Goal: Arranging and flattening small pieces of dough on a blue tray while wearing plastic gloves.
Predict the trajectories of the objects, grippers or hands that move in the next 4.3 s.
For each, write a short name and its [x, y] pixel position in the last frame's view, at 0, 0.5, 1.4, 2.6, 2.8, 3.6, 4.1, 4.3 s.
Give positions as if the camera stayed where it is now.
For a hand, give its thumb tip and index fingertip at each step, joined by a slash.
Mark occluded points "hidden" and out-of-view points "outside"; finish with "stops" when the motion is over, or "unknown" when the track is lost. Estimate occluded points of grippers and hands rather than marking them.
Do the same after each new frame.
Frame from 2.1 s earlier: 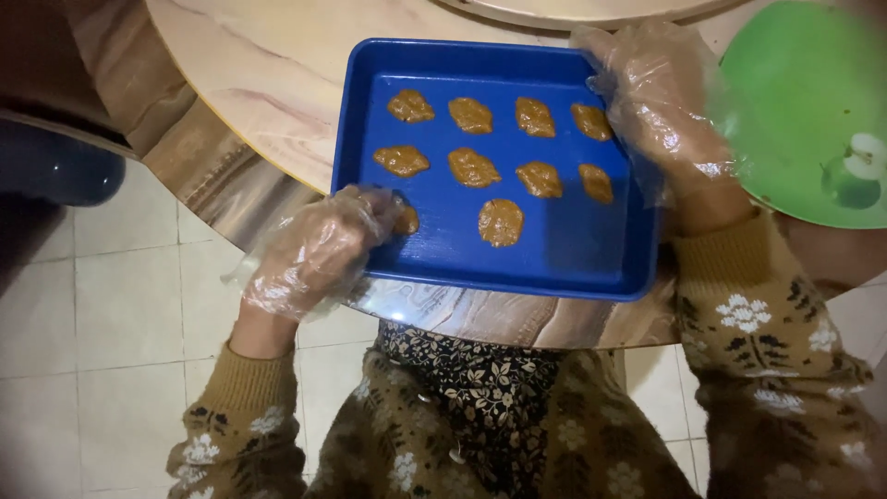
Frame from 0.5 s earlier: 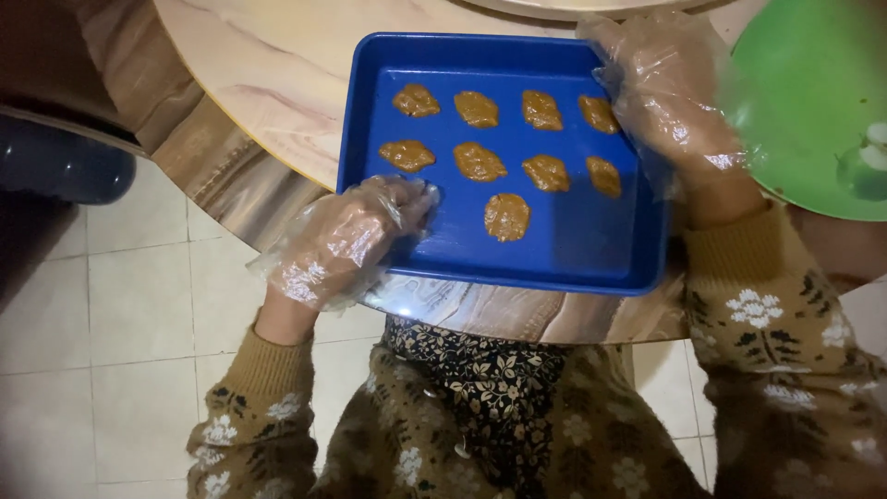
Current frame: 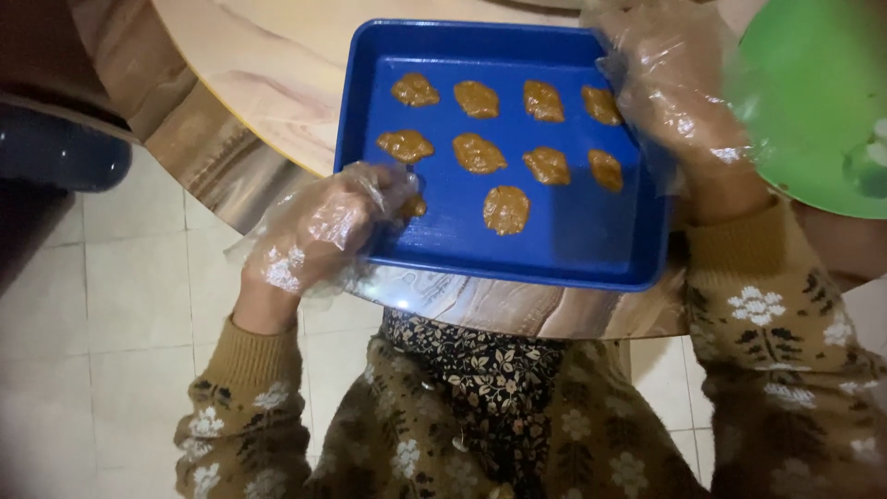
left hand: [360, 160]/[412, 173] [380, 208]/[400, 185] [375, 223]/[427, 187] [398, 237]/[414, 225] [379, 167]/[417, 170] [373, 213]/[429, 189] [374, 199]/[434, 186] [377, 205]/[432, 185]
right hand: [600, 25]/[614, 55] [611, 48]/[608, 47] [599, 57]/[581, 31] [617, 71]/[586, 29] [617, 73]/[583, 25] [591, 48]/[582, 28] [625, 56]/[599, 43] [606, 55]/[591, 41]

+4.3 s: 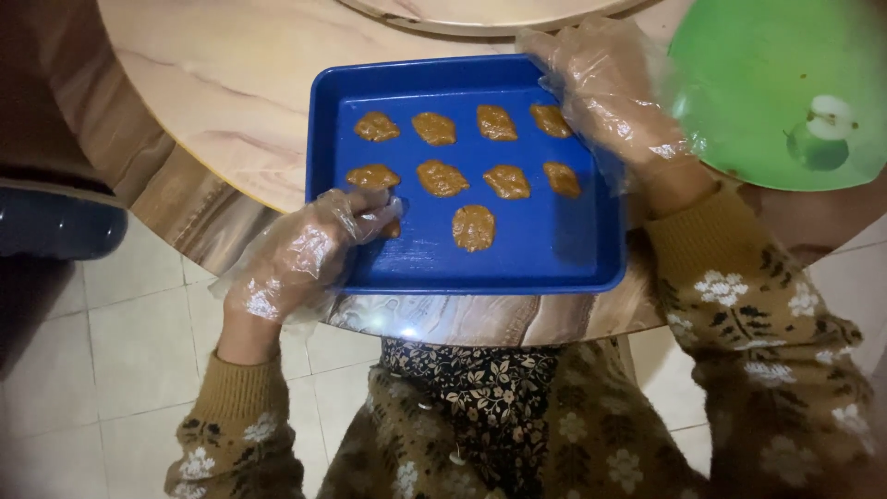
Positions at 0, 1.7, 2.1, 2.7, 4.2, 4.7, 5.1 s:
left hand: [350, 234]/[399, 208] [331, 226]/[374, 214] [385, 270]/[393, 232] [369, 279]/[369, 200] [357, 239]/[386, 208] [336, 196]/[392, 199] [354, 232]/[394, 215]
right hand: [546, 67]/[529, 56] [555, 66]/[525, 45] [516, 38]/[562, 82] [544, 65]/[537, 54] [536, 50]/[534, 52] [521, 43]/[550, 72] [558, 75]/[524, 45]

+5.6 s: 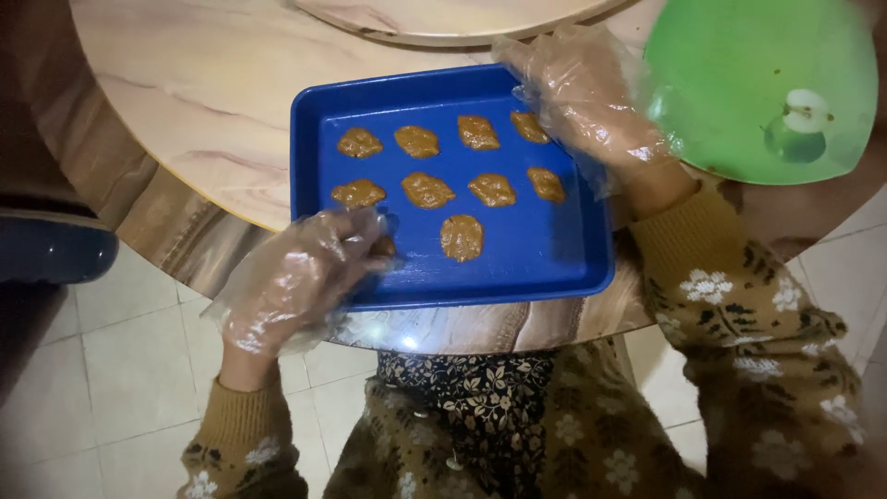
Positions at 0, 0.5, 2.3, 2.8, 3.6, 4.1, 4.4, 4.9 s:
left hand: [335, 205]/[368, 212] [322, 233]/[371, 228] [328, 270]/[351, 229] [312, 246]/[351, 222] [351, 270]/[361, 239] [322, 260]/[377, 238] [279, 185]/[291, 151] [369, 75]/[346, 75]
right hand: [525, 69]/[506, 50] [550, 71]/[507, 54] [539, 78]/[506, 56] [532, 79]/[511, 66] [509, 59]/[521, 81] [496, 45]/[532, 99] [532, 77]/[506, 59] [485, 130]/[481, 131]

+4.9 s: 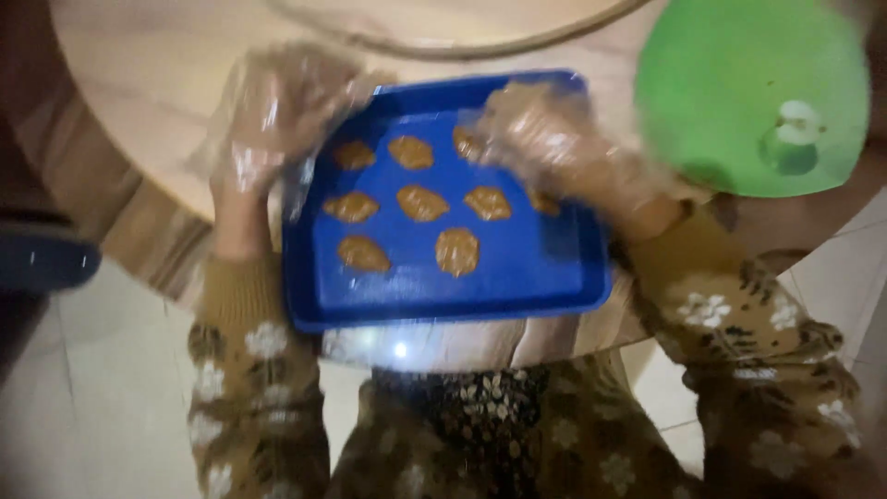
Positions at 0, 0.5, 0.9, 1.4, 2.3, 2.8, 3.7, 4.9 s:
left hand: [362, 85]/[338, 84] [364, 112]/[362, 88] [361, 110]/[361, 91] [358, 97]/[352, 88] [354, 102]/[359, 88] [351, 111]/[356, 89] stops
right hand: [481, 142]/[477, 142] [478, 155]/[481, 135] [469, 157]/[487, 150] [491, 149]/[503, 141] [501, 145]/[511, 135] [500, 145]/[505, 137] [504, 144]/[500, 134] [505, 140]/[504, 137]

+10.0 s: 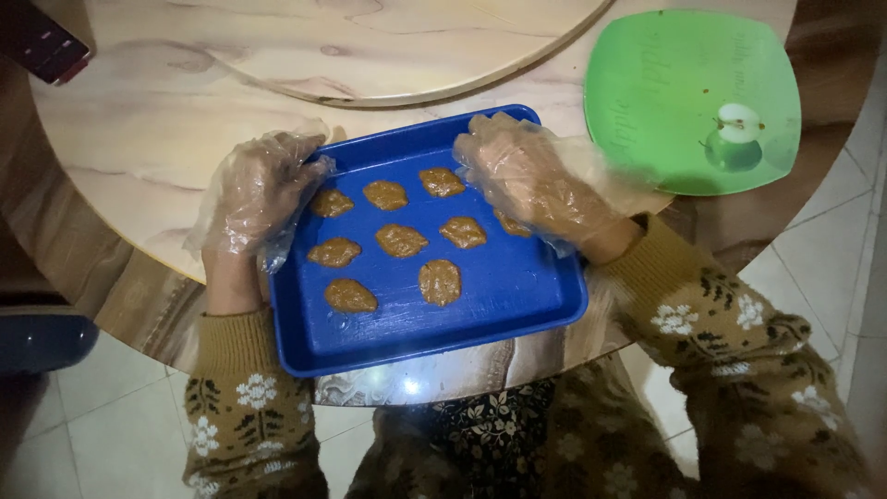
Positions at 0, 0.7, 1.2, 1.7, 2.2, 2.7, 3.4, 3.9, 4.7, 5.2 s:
left hand: [322, 166]/[328, 139] [326, 168]/[326, 143] [324, 167]/[324, 144] [320, 167]/[324, 141] [325, 167]/[323, 143] [325, 167]/[318, 151] [324, 169]/[323, 145] [326, 165]/[309, 168] [326, 165]/[324, 143] [327, 162]/[320, 141]
right hand: [475, 175]/[466, 161] [472, 172]/[471, 168] [478, 176]/[485, 166] [490, 182]/[490, 159] [494, 185]/[488, 162] [476, 180]/[484, 165] [504, 153]/[500, 131] [500, 125]/[473, 114] [477, 158]/[494, 167] [499, 163]/[477, 168]

